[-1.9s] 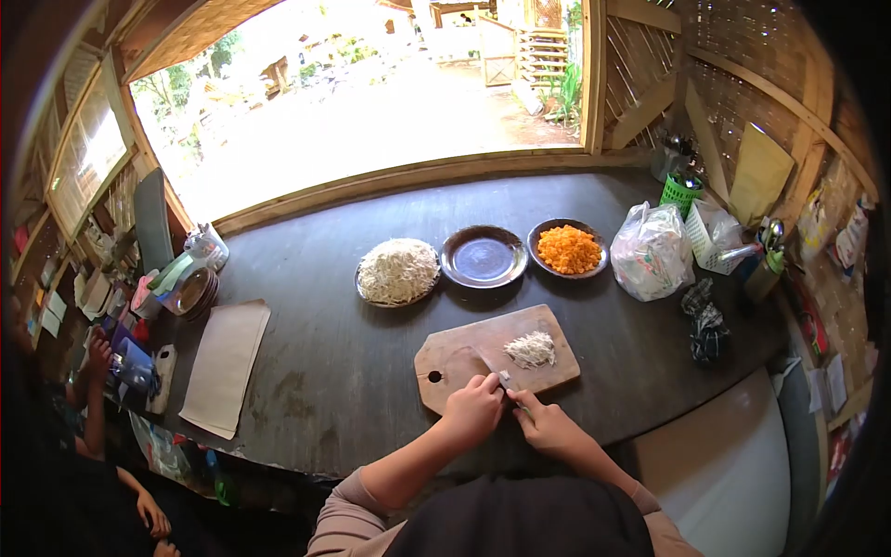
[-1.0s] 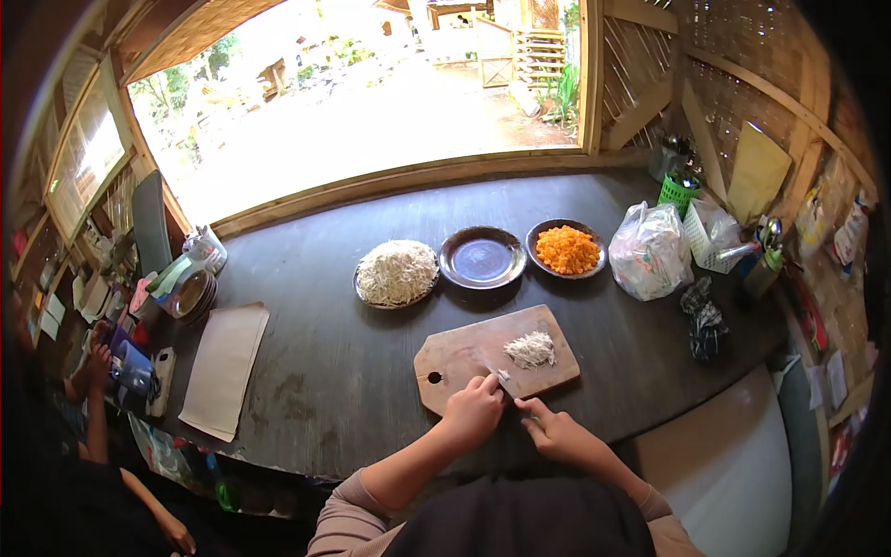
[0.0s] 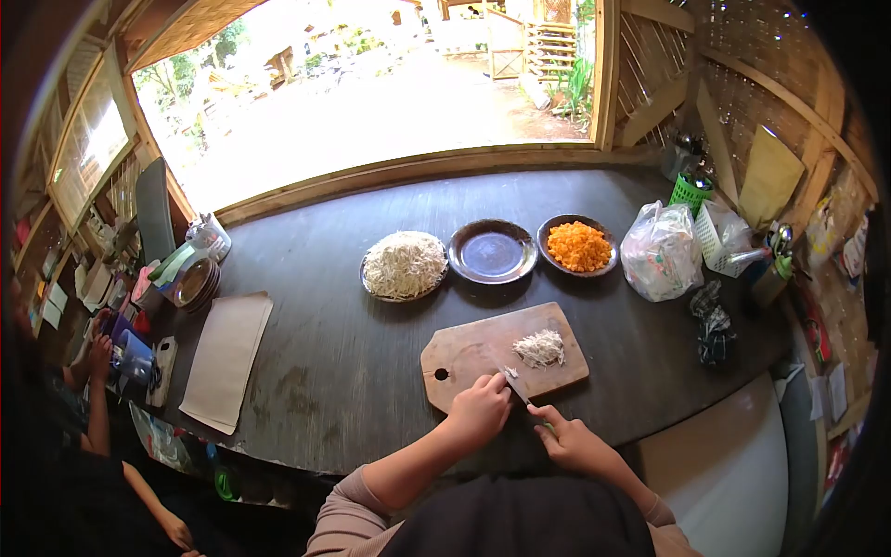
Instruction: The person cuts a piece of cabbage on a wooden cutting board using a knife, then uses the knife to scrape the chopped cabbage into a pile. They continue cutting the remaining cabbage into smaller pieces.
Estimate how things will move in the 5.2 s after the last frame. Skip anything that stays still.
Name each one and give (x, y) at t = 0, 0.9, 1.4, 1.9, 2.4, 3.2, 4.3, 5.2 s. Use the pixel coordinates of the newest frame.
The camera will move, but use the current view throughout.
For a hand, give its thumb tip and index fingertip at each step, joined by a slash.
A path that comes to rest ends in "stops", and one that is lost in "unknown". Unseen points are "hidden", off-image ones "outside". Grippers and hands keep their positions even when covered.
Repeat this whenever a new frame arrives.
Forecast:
left hand: (506, 404)/(507, 393) (509, 397)/(510, 382) (509, 378)/(509, 369) (509, 377)/(505, 370) (508, 379)/(506, 372) (505, 383)/(507, 377) (504, 388)/(506, 381) (503, 393)/(503, 386)

